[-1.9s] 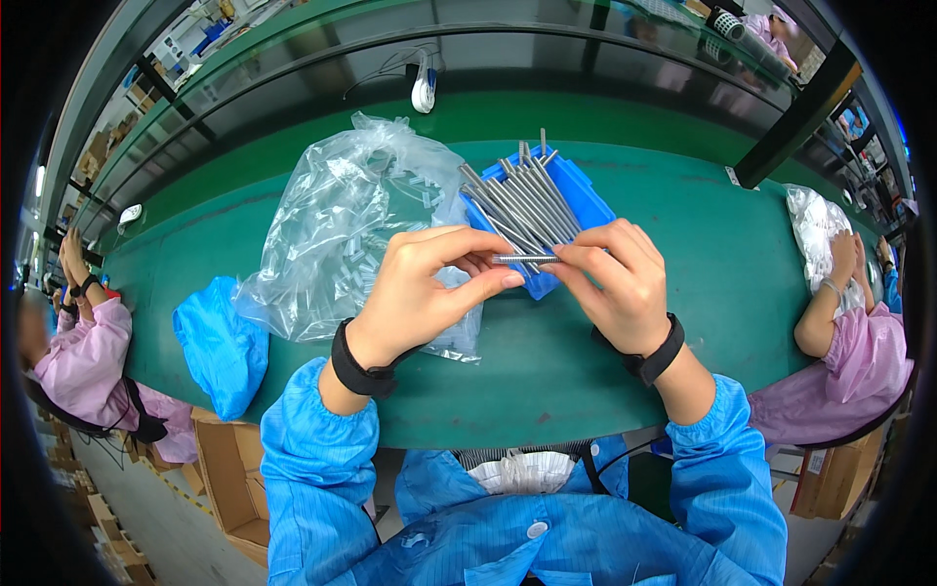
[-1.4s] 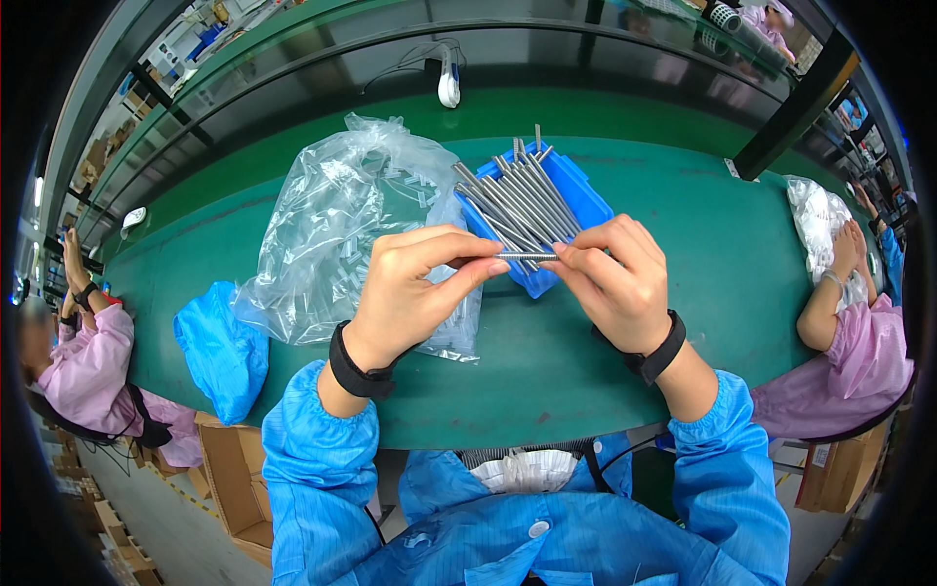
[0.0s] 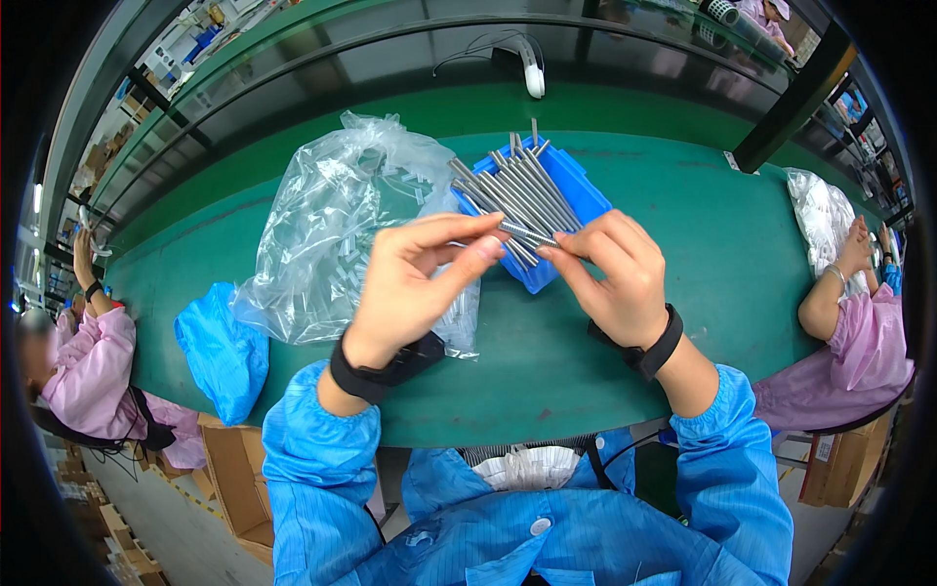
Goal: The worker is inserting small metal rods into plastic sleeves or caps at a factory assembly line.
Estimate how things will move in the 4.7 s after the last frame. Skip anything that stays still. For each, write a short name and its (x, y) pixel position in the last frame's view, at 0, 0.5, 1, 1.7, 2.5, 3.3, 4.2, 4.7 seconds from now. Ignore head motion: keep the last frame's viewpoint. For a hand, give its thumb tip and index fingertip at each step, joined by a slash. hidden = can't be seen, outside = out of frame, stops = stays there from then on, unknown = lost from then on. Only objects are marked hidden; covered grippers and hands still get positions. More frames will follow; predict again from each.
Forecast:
flexible metal rod: (542, 239) (564, 218) (588, 222) (578, 235) (573, 226) (567, 227) (535, 232) (529, 236)
small clear plastic cap: hidden hidden (405, 245) (481, 253) (484, 245) (482, 241) (458, 230) (461, 232)
left hand: (480, 242)/(489, 213) (355, 264)/(364, 249) (398, 256)/(397, 243) (464, 261)/(463, 247) (480, 253)/(479, 239) (479, 251)/(476, 233) (449, 239)/(453, 225) (450, 237)/(457, 222)
right hand: (551, 250)/(566, 246) (572, 233)/(558, 202) (589, 229)/(592, 201) (601, 238)/(615, 211) (599, 229)/(614, 206) (593, 229)/(609, 208) (572, 246)/(574, 225) (570, 247)/(577, 240)

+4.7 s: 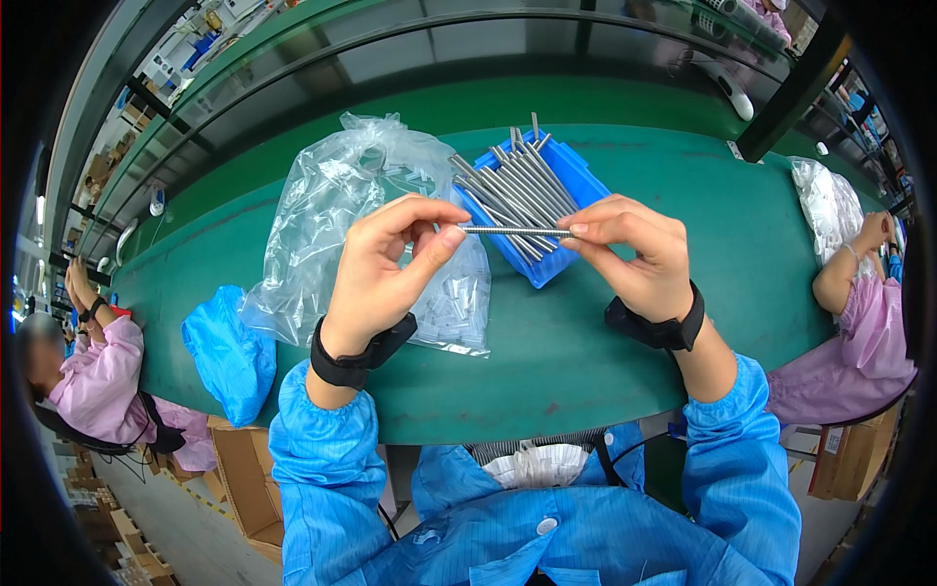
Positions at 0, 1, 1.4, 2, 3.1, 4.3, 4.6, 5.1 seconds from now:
flexible metal rod: (530, 231) (529, 237) (528, 242) (530, 247) (512, 242) (503, 245) (505, 243) (538, 139)
small clear plastic cap: (461, 229) (468, 226) (480, 238) (479, 239) (463, 208) (462, 211) (462, 210) (502, 115)
left hand: (451, 234)/(457, 219) (460, 233)/(462, 215) (477, 243)/(476, 224) (474, 245)/(472, 226) (465, 222)/(454, 190) (464, 222)/(452, 205) (468, 222)/(451, 215) (377, 185)/(377, 178)
right hand: (572, 241)/(579, 234) (549, 253)/(560, 237) (549, 259)/(559, 247) (544, 261)/(556, 249) (529, 268)/(544, 263) (519, 272)/(529, 278) (519, 269)/(527, 276) (560, 160)/(564, 179)

